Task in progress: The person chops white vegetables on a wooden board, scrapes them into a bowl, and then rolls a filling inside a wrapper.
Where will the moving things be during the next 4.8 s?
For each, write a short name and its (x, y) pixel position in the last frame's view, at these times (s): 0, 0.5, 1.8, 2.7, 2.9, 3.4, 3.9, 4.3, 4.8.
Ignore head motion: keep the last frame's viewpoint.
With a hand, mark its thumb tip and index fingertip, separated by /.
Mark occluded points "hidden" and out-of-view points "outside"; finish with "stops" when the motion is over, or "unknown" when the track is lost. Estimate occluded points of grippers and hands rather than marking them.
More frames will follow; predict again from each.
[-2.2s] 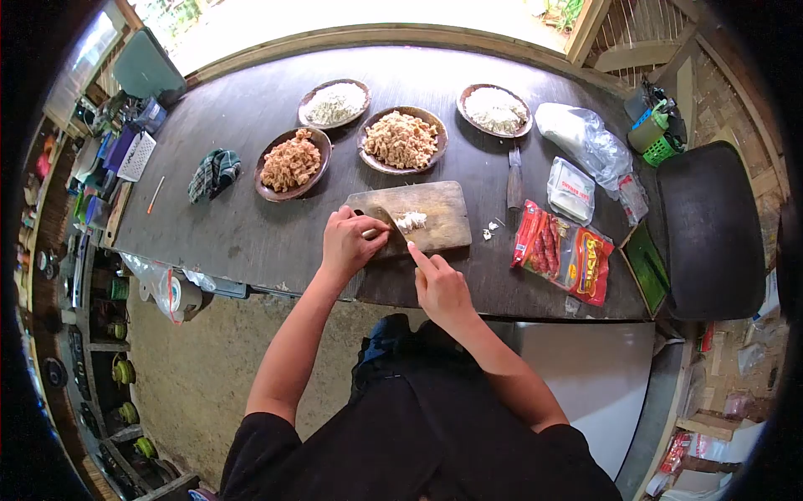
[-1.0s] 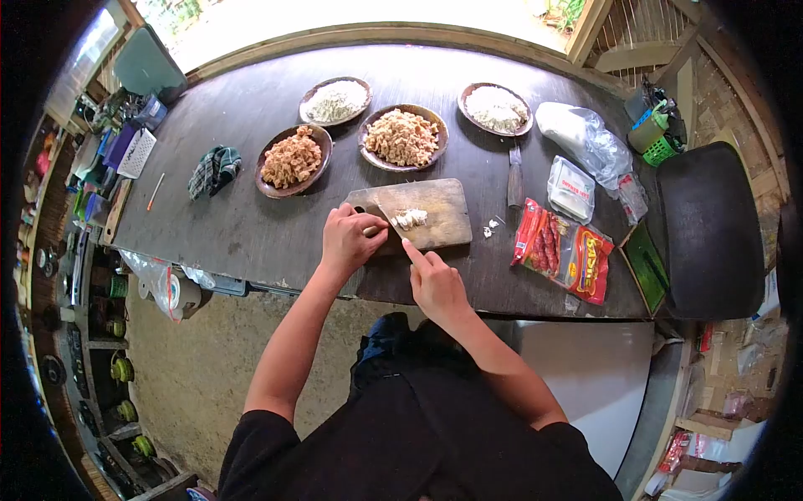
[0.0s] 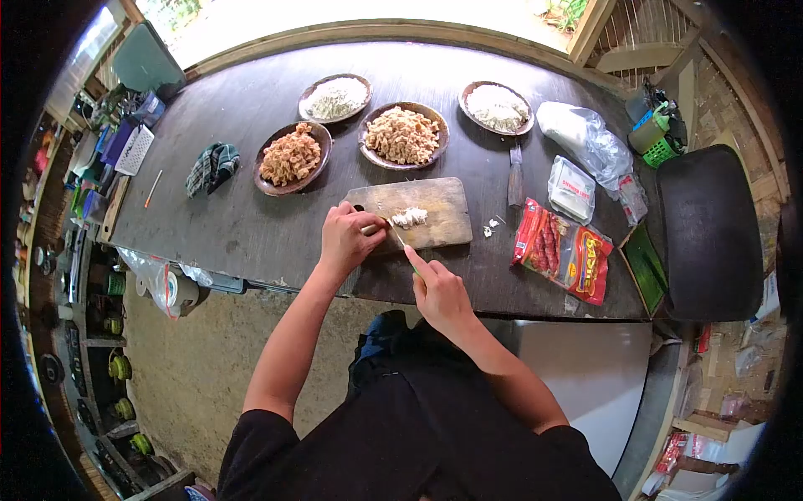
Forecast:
green-handled kitchen knife: (400, 239) (406, 238) (399, 233) (409, 251) stops
right hand: (417, 278)/(408, 245) (419, 268)/(412, 236) (414, 268)/(408, 238) (425, 292)/(428, 260) (428, 296)/(428, 263) (430, 298)/(427, 267) (432, 297)/(430, 276) (428, 290)/(426, 270) (429, 289)/(425, 264)

